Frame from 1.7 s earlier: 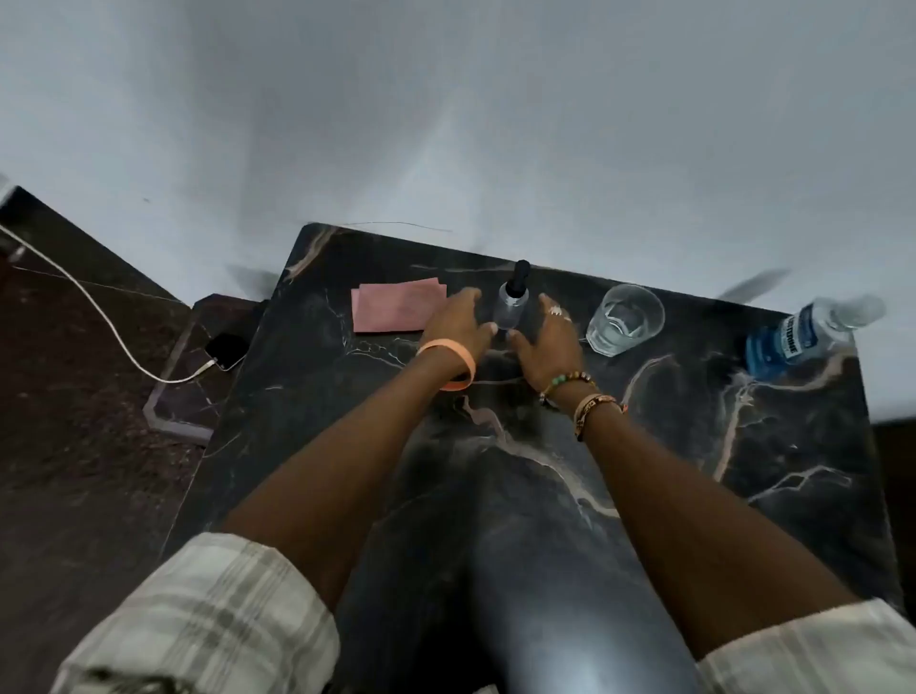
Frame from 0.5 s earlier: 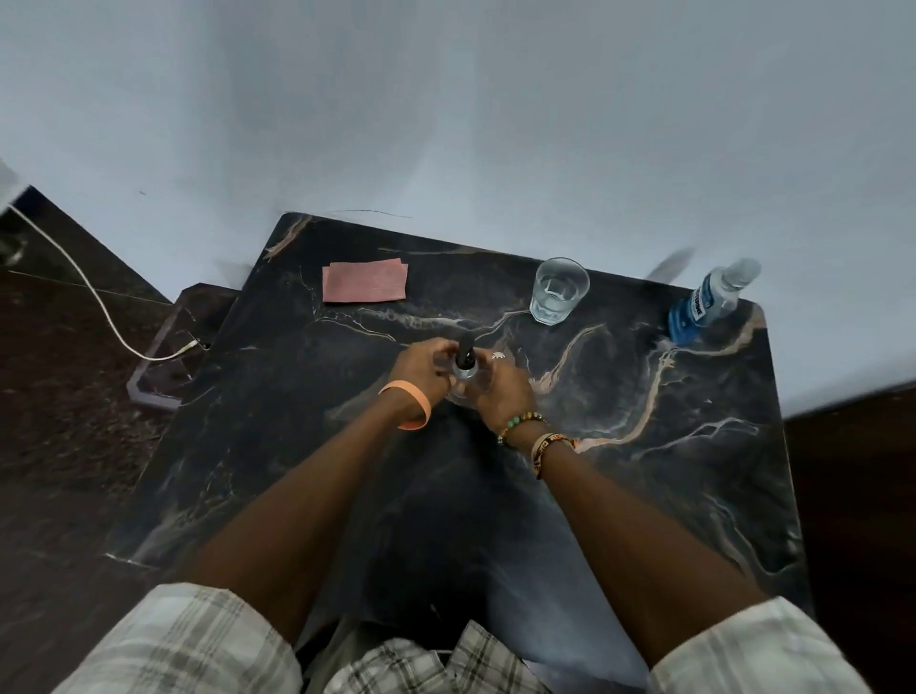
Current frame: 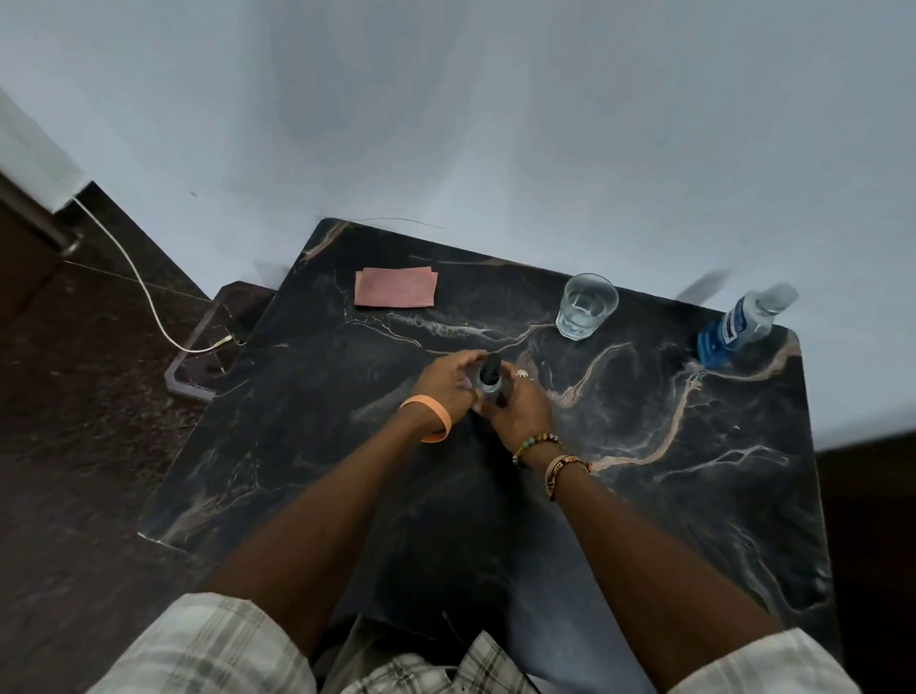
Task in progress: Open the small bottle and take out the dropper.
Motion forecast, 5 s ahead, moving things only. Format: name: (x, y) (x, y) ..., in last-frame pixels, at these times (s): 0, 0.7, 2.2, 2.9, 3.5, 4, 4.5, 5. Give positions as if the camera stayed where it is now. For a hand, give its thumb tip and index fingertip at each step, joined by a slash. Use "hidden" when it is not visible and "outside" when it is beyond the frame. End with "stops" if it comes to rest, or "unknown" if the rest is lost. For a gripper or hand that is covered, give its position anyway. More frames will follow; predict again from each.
left hand: (480, 395)/(486, 358) (505, 391)/(491, 359) stops
right hand: (473, 401)/(487, 366) (494, 392)/(492, 379) (479, 393)/(489, 372) (484, 391)/(490, 375) (477, 393)/(487, 388) (480, 395)/(497, 365) (478, 392)/(491, 371) (481, 394)/(491, 371)

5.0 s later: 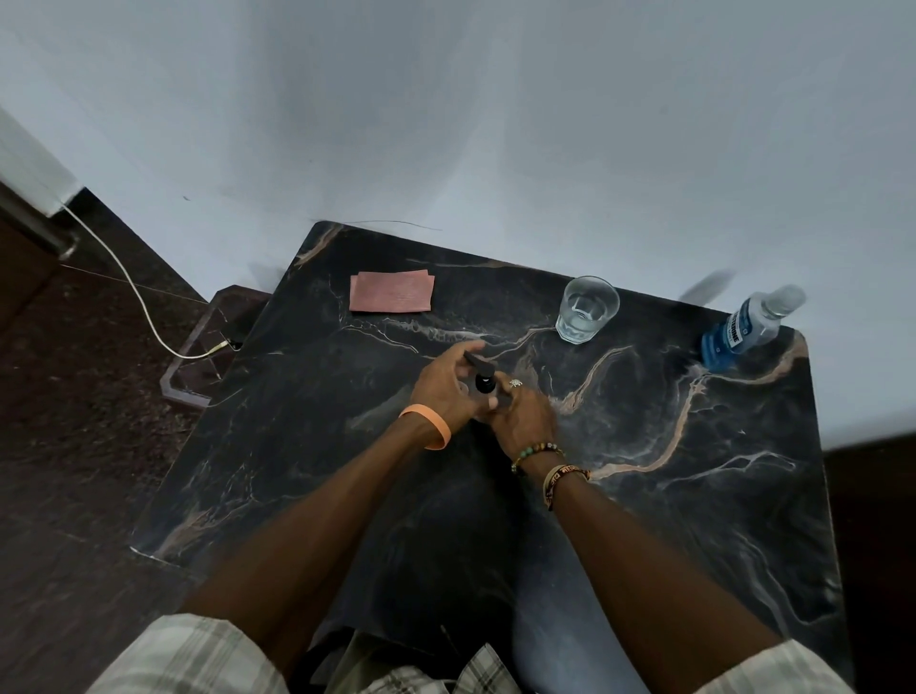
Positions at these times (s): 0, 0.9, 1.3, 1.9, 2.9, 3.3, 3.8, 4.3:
right hand: (479, 403)/(490, 378) (481, 400)/(486, 381) (482, 401)/(491, 377) (483, 402)/(487, 399) (482, 398)/(485, 379) (479, 397)/(485, 381) stops

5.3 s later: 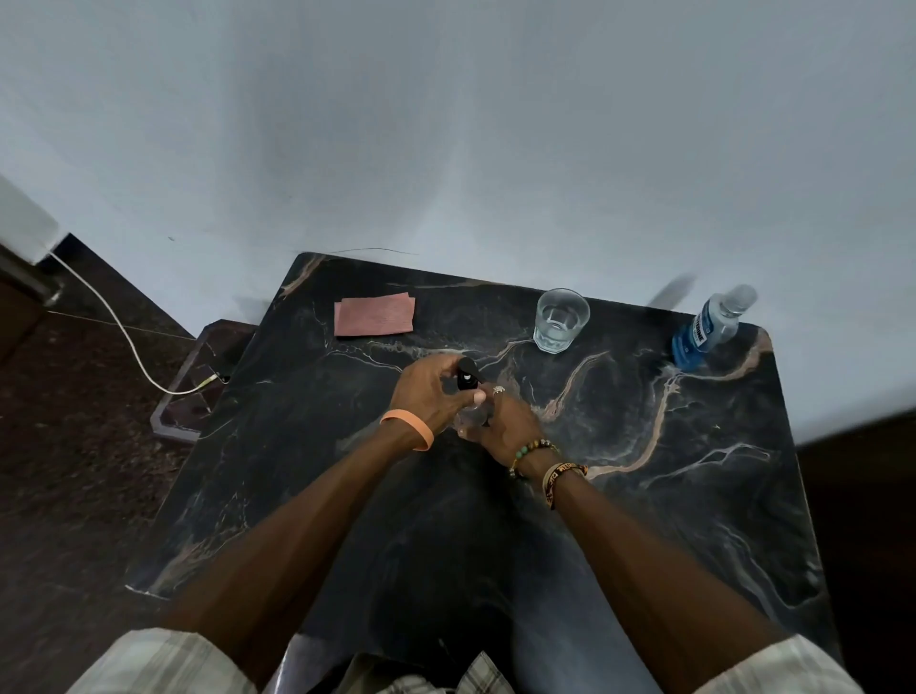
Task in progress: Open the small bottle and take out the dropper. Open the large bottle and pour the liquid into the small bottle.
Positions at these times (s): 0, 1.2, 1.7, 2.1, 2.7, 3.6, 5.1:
black-capped dropper: (467, 376) (445, 369) (360, 361) (359, 387) (373, 428) hidden hidden
left hand: (482, 395)/(475, 376) (463, 373)/(443, 346) (363, 361)/(351, 356) (366, 406)/(347, 403) (379, 442)/(362, 443) (446, 371)/(406, 347) (682, 339)/(681, 301)
right hand: (461, 427)/(469, 395) (482, 410)/(498, 381) (406, 387)/(398, 395) (370, 400)/(359, 402) (382, 436)/(375, 438) (486, 356)/(477, 364) (725, 339)/(785, 338)

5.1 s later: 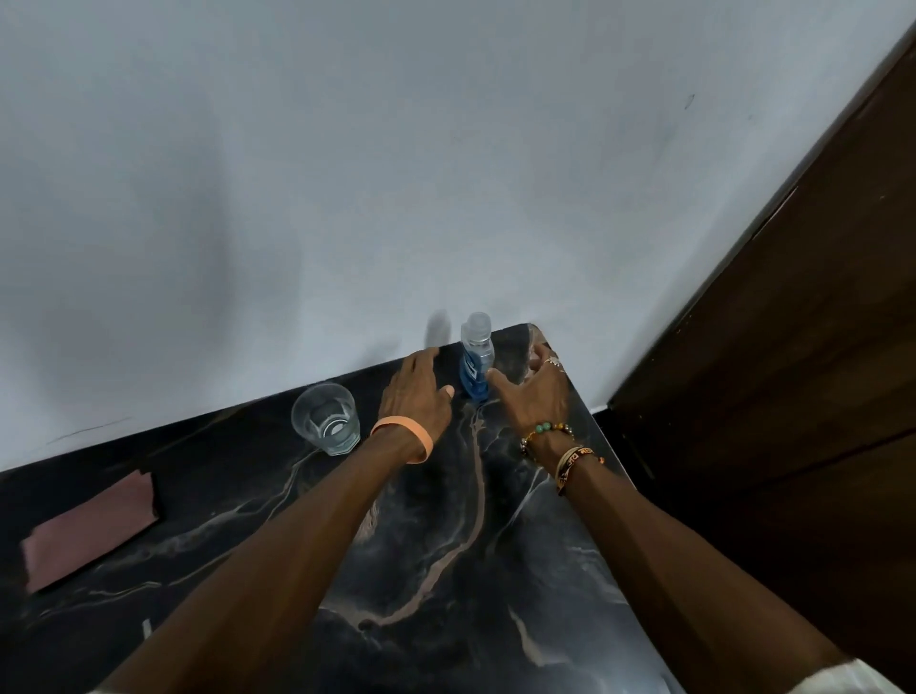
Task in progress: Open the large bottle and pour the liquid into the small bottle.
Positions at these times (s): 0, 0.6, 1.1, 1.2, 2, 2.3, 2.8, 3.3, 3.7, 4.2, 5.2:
large blue mouthwash bottle: (477, 363) (476, 358) (446, 422) (431, 451) (415, 517) (419, 520) stops
translucent white bottle cap: (478, 325) (479, 328) (451, 380) (432, 409) (414, 492) (409, 508) (407, 504) (406, 512) (406, 509) (406, 504) (407, 501)
left hand: (449, 388)/(432, 348) (449, 382)/(461, 342) (402, 421)/(419, 403) (383, 455)/(400, 434) (370, 523)/(370, 494) (407, 506)/(408, 464) (434, 518)/(406, 473) (440, 512)/(419, 461) (422, 518)/(414, 461) (415, 517)/(404, 466) (416, 519)/(409, 472)
right hand: (486, 370)/(535, 341) (462, 364)/(480, 352) (432, 428)/(451, 416) (415, 459)/(435, 443) (397, 543)/(421, 508) (398, 528)/(415, 512) (403, 533)/(417, 506) (407, 529)/(414, 504) (399, 530)/(407, 510) stops

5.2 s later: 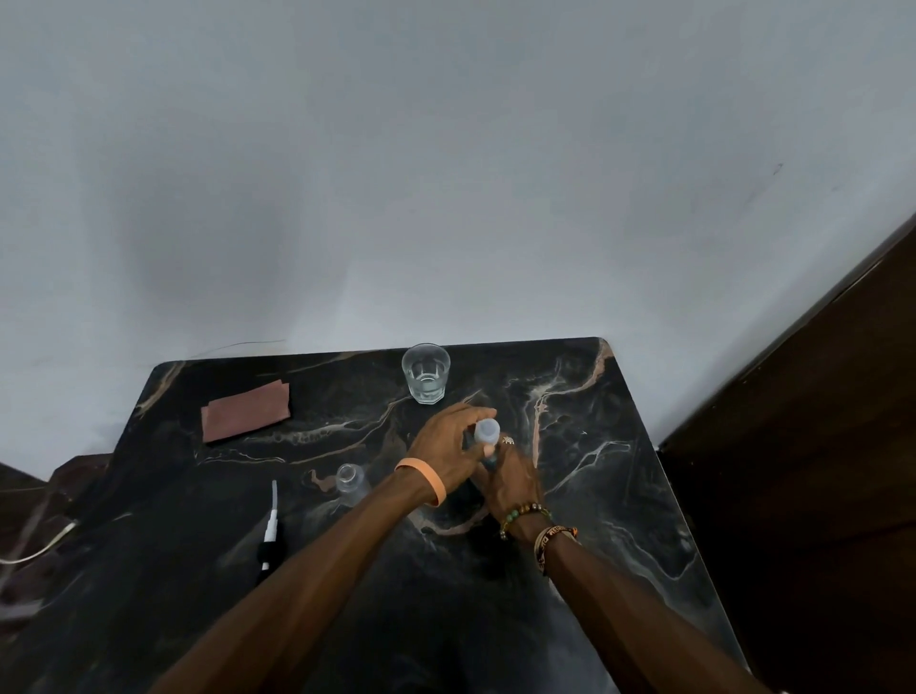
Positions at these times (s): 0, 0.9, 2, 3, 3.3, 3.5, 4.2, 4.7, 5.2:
small clear bottle: (353, 484) (353, 484) (353, 484) (346, 486) (344, 459) (360, 425) (398, 412) (412, 460) (378, 377)
large blue mouthwash bottle: (485, 456) (484, 458) (484, 458) (484, 458) (484, 458) (484, 458) (484, 458) (485, 454) (463, 386)
translucent white bottle cap: (487, 431) (514, 415) (541, 556) stops
left hand: (490, 446)/(491, 412) (526, 436)/(515, 400) (520, 566)/(517, 520) (359, 497)/(344, 469) (366, 468)/(349, 444) (382, 440)/(360, 412) (422, 428)/(394, 396) (435, 480)/(414, 448) (403, 398)/(379, 366)
right hand: (471, 456)/(484, 443) (536, 436)/(531, 408) (561, 534)/(563, 506) (362, 489)/(351, 471) (359, 460)/(354, 439) (380, 431)/(373, 404) (503, 402)/(539, 359) (457, 476)/(489, 442) (441, 391)/(462, 379)

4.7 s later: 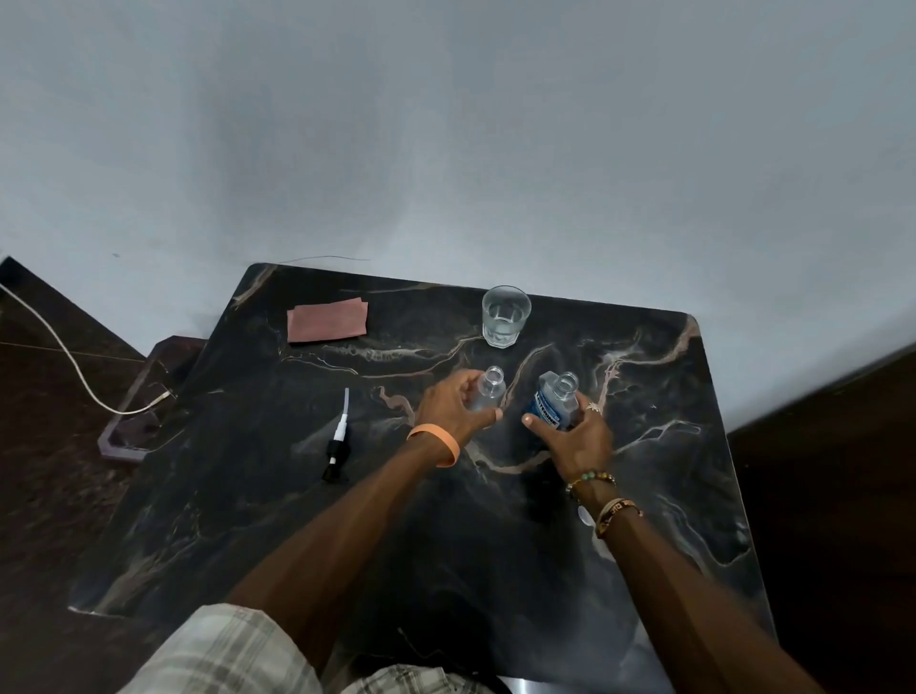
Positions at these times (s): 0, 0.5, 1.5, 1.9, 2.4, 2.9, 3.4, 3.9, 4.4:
small clear bottle: (487, 392) (473, 305) (476, 177) (472, 175) stops
large blue mouthwash bottle: (554, 403) (552, 330) (579, 133) (581, 120) (578, 114) (580, 112) (575, 109) stops
left hand: (503, 417)/(487, 383) (490, 331)/(472, 295) (499, 192)/(459, 150) stops
right hand: (524, 418)/(559, 393) (530, 330)/(551, 324) (569, 149)/(578, 78) (586, 138)/(584, 64) (595, 134)/(585, 56) (596, 129)/(584, 57) (593, 128)/(576, 54) (599, 112)/(577, 37) (602, 112)/(580, 37)

